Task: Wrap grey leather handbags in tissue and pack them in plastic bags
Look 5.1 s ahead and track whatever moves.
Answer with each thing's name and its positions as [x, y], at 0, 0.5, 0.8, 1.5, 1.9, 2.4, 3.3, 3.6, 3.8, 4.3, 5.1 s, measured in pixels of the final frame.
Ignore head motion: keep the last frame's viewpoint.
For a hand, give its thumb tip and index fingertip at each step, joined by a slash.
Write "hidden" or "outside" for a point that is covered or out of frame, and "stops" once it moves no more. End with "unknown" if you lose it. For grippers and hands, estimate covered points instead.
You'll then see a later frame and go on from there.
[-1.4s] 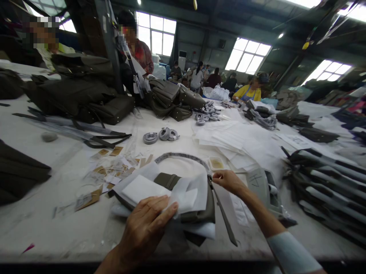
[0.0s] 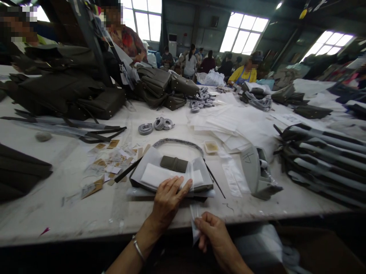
grey leather handbag with white wrapping: [172, 174] [173, 177] [174, 177] [175, 176] [176, 176] [176, 176] [178, 178] [182, 177] [184, 176] [191, 174] [175, 176]
translucent wrapping strip: [196, 221] [201, 219] [199, 219] [199, 223] [207, 226] [200, 191] [201, 192] [198, 191] [196, 180] [199, 178] [198, 183]
left hand: [179, 191]/[191, 183] [183, 197]/[193, 186] [183, 204]/[193, 189] [193, 202]/[201, 192] [193, 200]/[201, 192] [189, 194]/[197, 186] [194, 196]/[196, 187] unknown
right hand: [194, 218]/[199, 228] [200, 201]/[195, 202] [200, 200]/[193, 199] [204, 227]/[196, 230] [211, 224]/[202, 229] [207, 194]/[199, 194] [202, 196]/[196, 196] [192, 185]/[194, 185] [192, 181]/[193, 184] [190, 180]/[191, 177] [290, 183]/[288, 183]

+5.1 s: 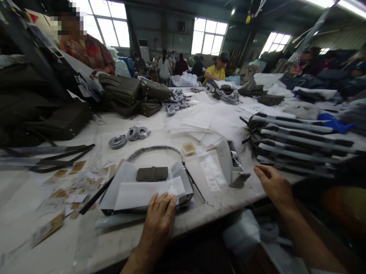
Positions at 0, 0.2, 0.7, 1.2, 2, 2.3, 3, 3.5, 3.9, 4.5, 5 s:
left hand: [170, 208]/[177, 198] [171, 208]/[176, 198] [171, 209]/[175, 196] [170, 209]/[173, 195] [170, 211]/[175, 197] [171, 210]/[175, 197] [172, 211]/[175, 197] [136, 209]/[136, 196] [131, 225]/[143, 210] [131, 226]/[141, 213] [123, 232]/[137, 212]
right hand: [255, 169]/[255, 169] [247, 166]/[244, 171] [244, 162]/[246, 163] [226, 192]/[229, 197] [172, 193]/[171, 187] [167, 172]/[164, 165] [161, 185]/[160, 188] [155, 204]/[153, 198] [157, 214]/[143, 201] [153, 214]/[144, 203] [153, 213]/[145, 201]

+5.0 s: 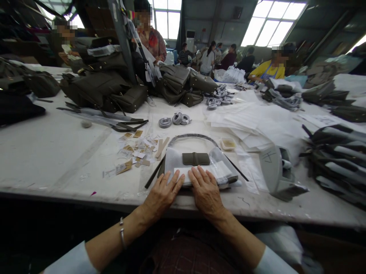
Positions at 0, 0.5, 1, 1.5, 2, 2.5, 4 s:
grey leather handbag with white wrapping: [196, 170] [198, 167] [193, 169] [191, 168] [190, 168] [190, 170] [184, 170]
translucent wrapping strip: [252, 175] [252, 175] [252, 175] [250, 167] [250, 167] hidden [166, 179]
left hand: [172, 187]/[183, 178] [173, 180]/[183, 171] [167, 181]/[178, 173] [171, 183]/[177, 172] [171, 184]/[178, 173] [168, 185]/[176, 174] [168, 188]/[171, 180]
right hand: [193, 185]/[188, 173] [186, 184]/[185, 168] [183, 184]/[183, 177] [251, 183]/[248, 181] [252, 185]/[251, 189] [178, 260]/[178, 258] [172, 195]/[162, 177]

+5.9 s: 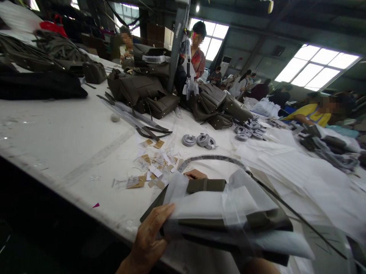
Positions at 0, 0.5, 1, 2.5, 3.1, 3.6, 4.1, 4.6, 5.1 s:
grey leather handbag with white wrapping: [214, 209] [214, 202] [235, 232] [249, 255] [248, 255] [249, 253] [246, 251] [246, 250] [248, 252]
translucent wrapping strip: [234, 212] [228, 198] [265, 239] [282, 273] stops
translucent wrapping strip: [174, 199] [174, 211] [201, 237] [219, 245] [213, 267] outside [218, 249] [216, 231] [223, 234]
left hand: [166, 224]/[174, 208] [174, 225]/[173, 206] [190, 239]/[206, 227] [218, 270]/[226, 253] [215, 257]/[226, 257] [217, 258]/[224, 256] [209, 259]/[222, 246] outside/[236, 270] [221, 270]/[232, 258]

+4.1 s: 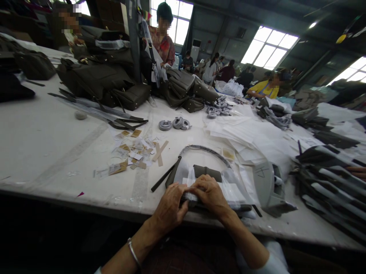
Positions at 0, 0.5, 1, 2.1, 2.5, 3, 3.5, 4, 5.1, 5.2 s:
translucent wrapping strip: [190, 193] [188, 184] [191, 183] [191, 180] [190, 183] [190, 183] [189, 187] [187, 183] hidden hidden
left hand: [184, 201]/[191, 190] [195, 207]/[201, 200] [192, 204]/[199, 195] [193, 203]/[199, 194] [191, 203]/[199, 195] [190, 205]/[200, 196] [187, 206]/[199, 195] [192, 208]/[199, 196] [171, 142]/[174, 136] [169, 134]/[172, 127]
right hand: [190, 186]/[191, 190] [191, 185]/[192, 187] [229, 169]/[228, 168] [294, 209]/[290, 213] [287, 217]/[285, 223] [208, 197]/[210, 200] [189, 188]/[191, 180] [187, 159]/[187, 148] [173, 177]/[172, 163] [172, 177]/[172, 163]

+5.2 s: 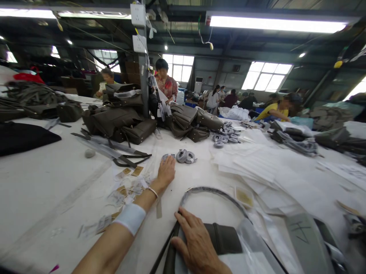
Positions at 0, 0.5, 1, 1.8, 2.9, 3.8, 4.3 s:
coiled grey strap: [169, 158] [190, 175] [200, 204] [200, 204] [201, 205] [196, 205] [196, 207]
tan paper strip: hidden hidden [161, 193] [174, 189] [200, 200] [193, 191] [197, 198]
left hand: [172, 171]/[175, 162] [185, 184]/[189, 178] [161, 185]/[161, 187] [165, 196]/[168, 185] [198, 198]/[197, 186] [195, 197]/[195, 192] [194, 196]/[195, 192]
right hand: [173, 239]/[174, 214] [173, 238]/[174, 217] [176, 236]/[174, 217] [183, 224]/[182, 208] [206, 203]/[204, 206] [202, 201]/[196, 200] [200, 196]/[195, 195]

